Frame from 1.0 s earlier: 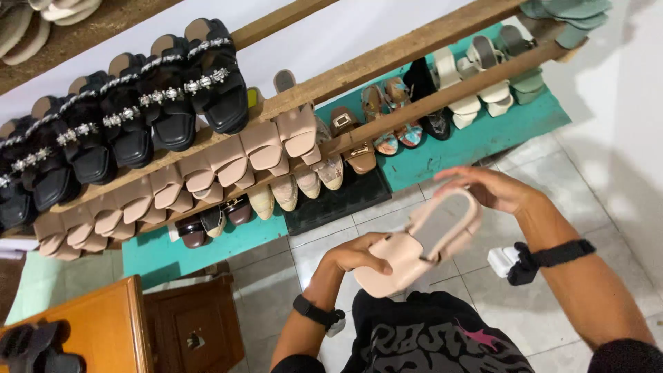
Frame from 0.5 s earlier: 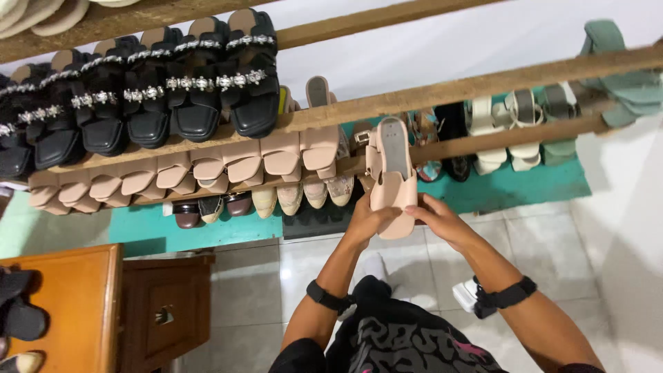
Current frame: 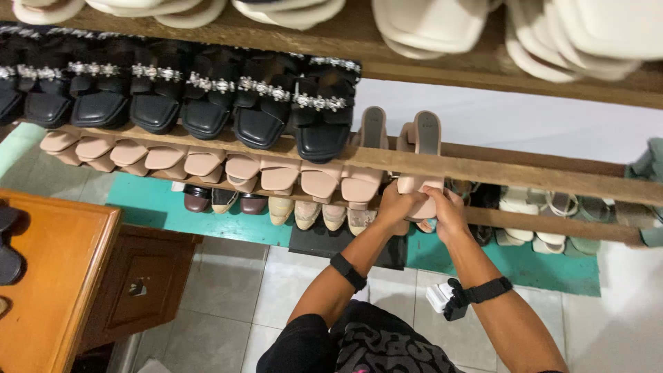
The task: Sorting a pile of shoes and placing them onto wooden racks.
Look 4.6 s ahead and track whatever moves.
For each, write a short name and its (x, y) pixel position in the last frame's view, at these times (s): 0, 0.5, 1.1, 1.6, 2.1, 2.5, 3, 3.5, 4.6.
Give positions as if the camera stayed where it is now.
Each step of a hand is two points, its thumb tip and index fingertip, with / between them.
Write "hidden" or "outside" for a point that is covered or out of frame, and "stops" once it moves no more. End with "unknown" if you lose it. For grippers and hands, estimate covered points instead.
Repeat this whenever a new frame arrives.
pale pink heeled sandals: (423, 168) (415, 157) (414, 159) (424, 153) (428, 144) (415, 147) hidden hidden hidden
left hand: (424, 195)/(419, 181) (413, 195)/(409, 187) (406, 191)/(402, 184) (391, 212)/(391, 190) (390, 201)/(389, 175) (372, 201)/(364, 171) outside outside outside
right hand: (428, 189)/(426, 189) (420, 175)/(418, 175) (416, 175)/(413, 175) (412, 187)/(430, 163) (410, 196)/(417, 166) (404, 199)/(414, 157) (309, 302)/(299, 284) outside outside

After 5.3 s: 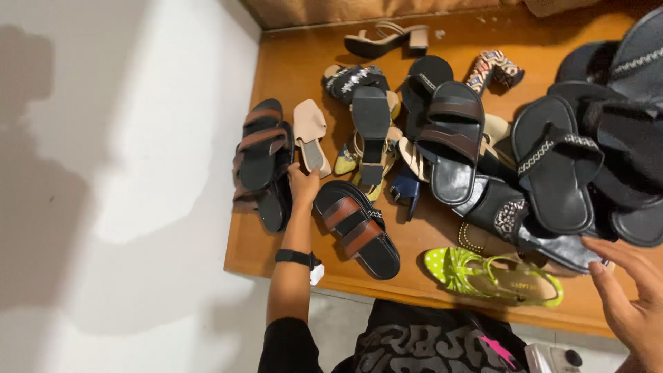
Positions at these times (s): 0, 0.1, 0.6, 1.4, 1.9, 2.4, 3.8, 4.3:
dark brown two-strap slide: (453, 142) (453, 142) (453, 142) (422, 109) (386, 112) (316, 113) (341, 75) (285, 120)
black sandal with patterned strap: (521, 223) (521, 223) (521, 223) (495, 194) (486, 199) (526, 194) (316, 93) (299, 82)
left hand: (317, 170)/(298, 164) (315, 161)/(291, 156) (368, 130)/(364, 116) (441, 125)/(417, 89) (389, 111)/(383, 96) (319, 124)/(312, 114) (333, 98)/(330, 96) (297, 109)/(268, 99)
right hand: (592, 262)/(592, 246) (570, 247)/(570, 233) (475, 193)/(475, 174) (461, 176)/(463, 133) (472, 178)/(470, 150) (538, 189)/(544, 162) (505, 132)/(499, 120) (519, 133)/(516, 125)

